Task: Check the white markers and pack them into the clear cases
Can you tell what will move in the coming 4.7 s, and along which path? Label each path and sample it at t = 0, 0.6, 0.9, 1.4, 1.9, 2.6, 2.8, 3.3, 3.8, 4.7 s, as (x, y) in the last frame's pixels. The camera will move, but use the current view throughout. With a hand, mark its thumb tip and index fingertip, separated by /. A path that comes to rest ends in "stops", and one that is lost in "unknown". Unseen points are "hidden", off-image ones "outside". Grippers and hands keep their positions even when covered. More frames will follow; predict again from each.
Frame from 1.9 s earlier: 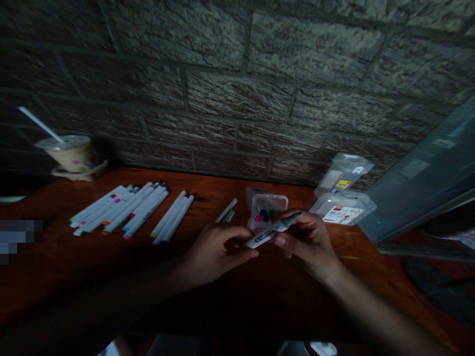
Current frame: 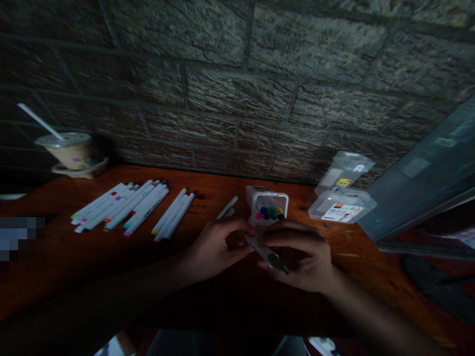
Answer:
white marker with grey tip: (263, 252) (275, 238) (273, 239) (273, 238) (270, 241) stops
left hand: (254, 246)/(255, 240) (255, 247)/(254, 245) (256, 249)/(253, 247) (261, 273)/(255, 267) (262, 275)/(263, 268) (263, 279)/(260, 272) (262, 278)/(259, 271) (260, 274)/(256, 271) (257, 268)/(252, 266) (260, 273)/(255, 269)
right hand: (261, 264)/(258, 246) (270, 246)/(272, 238) (269, 247)/(272, 240) (287, 221)/(284, 232) (277, 239)/(276, 230) (273, 241)/(277, 231) (276, 238)/(278, 232) (281, 232)/(275, 233) (281, 244)/(272, 230) (279, 239)/(272, 231)

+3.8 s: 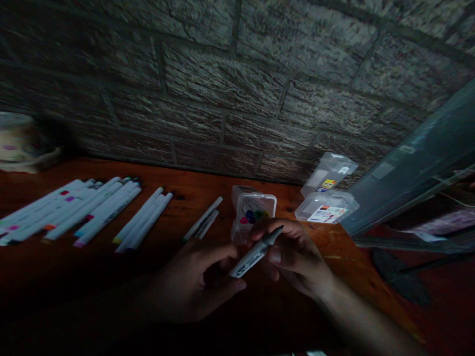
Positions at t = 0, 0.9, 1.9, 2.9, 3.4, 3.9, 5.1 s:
left hand: (240, 281)/(235, 280) (243, 289)/(238, 283) (240, 288)/(241, 282) (241, 291)/(238, 286) stops
right hand: (268, 257)/(258, 240) (267, 251)/(258, 241) (272, 268)/(264, 245) (269, 257)/(266, 238) (268, 266)/(268, 243) (276, 239)/(263, 243) (277, 245)/(265, 242)

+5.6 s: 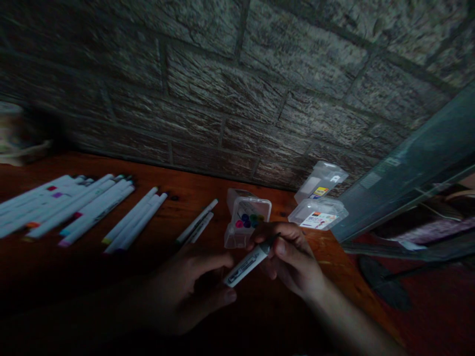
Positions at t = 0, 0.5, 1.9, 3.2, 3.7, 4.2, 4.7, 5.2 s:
white marker with grey tip: (250, 262) (249, 249) (271, 209) (262, 238) (266, 228) (261, 236) (233, 241) (243, 245)
left hand: (233, 293)/(224, 292) (229, 275)/(228, 272) (209, 217)/(218, 214) (217, 225)/(219, 221) (215, 228)/(220, 224) (231, 267)/(234, 233) (226, 241)/(233, 239) (227, 246)/(229, 242)
right hand: (276, 243)/(260, 241) (270, 243)/(265, 227) (301, 210)/(298, 210) (277, 263)/(266, 256) (277, 248)/(271, 239) (257, 252)/(264, 243) (242, 268)/(244, 239) (253, 255)/(259, 244)

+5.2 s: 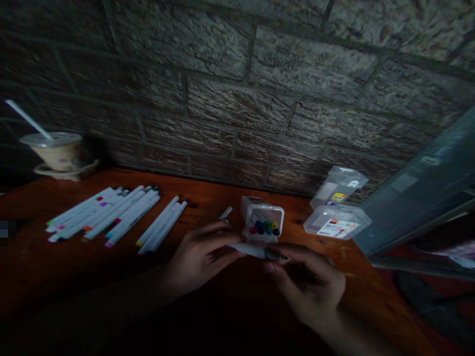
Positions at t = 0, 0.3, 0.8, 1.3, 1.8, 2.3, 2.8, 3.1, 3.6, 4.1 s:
white marker with grey tip: (257, 251) (257, 256) (256, 257) (258, 257) (257, 259) (258, 259) (256, 259) (257, 258) (258, 261) (258, 263)
left hand: (241, 252)/(244, 248) (249, 269)/(240, 268) (247, 272)/(241, 267) (248, 276)/(239, 275) (246, 277)/(240, 275) (245, 276)/(238, 278) (246, 273)/(236, 279) (247, 276)/(235, 282) (247, 282)/(242, 283) (248, 282)/(241, 284)
right hand: (267, 261)/(271, 250) (270, 251)/(272, 268) (273, 255)/(266, 266) (282, 247)/(265, 255) (272, 254)/(264, 261) (281, 253)/(262, 248) (277, 258)/(262, 246) (277, 257)/(263, 242) (279, 250)/(261, 248) (269, 266)/(266, 254)

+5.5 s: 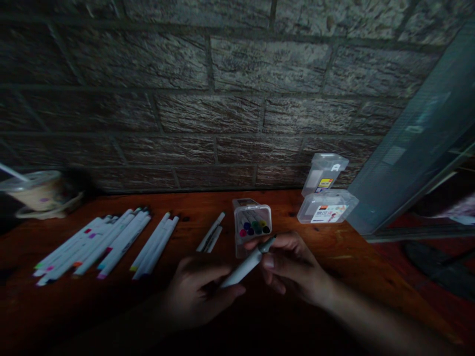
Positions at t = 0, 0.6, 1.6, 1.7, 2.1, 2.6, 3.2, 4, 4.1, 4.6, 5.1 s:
white marker with grey tip: (249, 263) (252, 268) (254, 264) (252, 265) (254, 264) (250, 268) (251, 268) (251, 273) (251, 272) (246, 268) (249, 260)
left hand: (242, 284)/(237, 286) (240, 294)/(235, 300) (242, 296)/(230, 301) (241, 295)/(230, 301) (241, 293)/(226, 302) (240, 292)/(225, 302) (241, 293)/(224, 303) (244, 289)/(235, 289) (244, 289)/(232, 292) (243, 281)/(230, 283) (247, 286)/(232, 280)
right hand: (262, 260)/(244, 248) (263, 271)/(250, 259) (266, 256)/(259, 275) (267, 257)/(256, 270) (271, 254)/(256, 267) (272, 250)/(265, 276) (274, 250)/(253, 263) (276, 256)/(247, 255) (275, 257)/(248, 256) (276, 258)/(249, 252) (267, 263)/(257, 242)

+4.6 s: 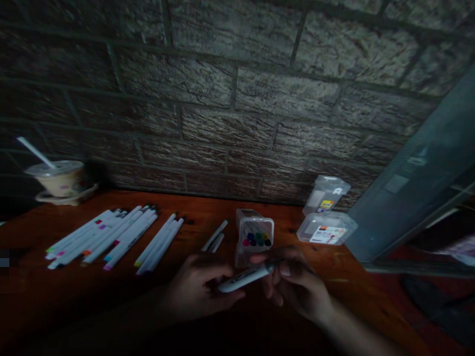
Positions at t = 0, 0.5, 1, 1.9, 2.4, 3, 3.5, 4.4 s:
white marker with grey tip: (249, 276) (253, 269) (249, 311) (254, 252) (257, 260) (276, 277) (265, 258) (257, 230)
left hand: (245, 289)/(231, 290) (249, 294)/(234, 287) (247, 297)/(251, 292) (221, 242)/(227, 235) (224, 244)/(230, 234) (226, 245)/(230, 235) (238, 257)/(243, 244) (230, 243)/(233, 242)
right hand: (281, 269)/(255, 261) (270, 273)/(263, 252) (247, 328)/(239, 312) (276, 265)/(271, 262) (277, 277)/(271, 270) (303, 305)/(294, 311) (290, 266)/(288, 264) (262, 235)/(257, 238)

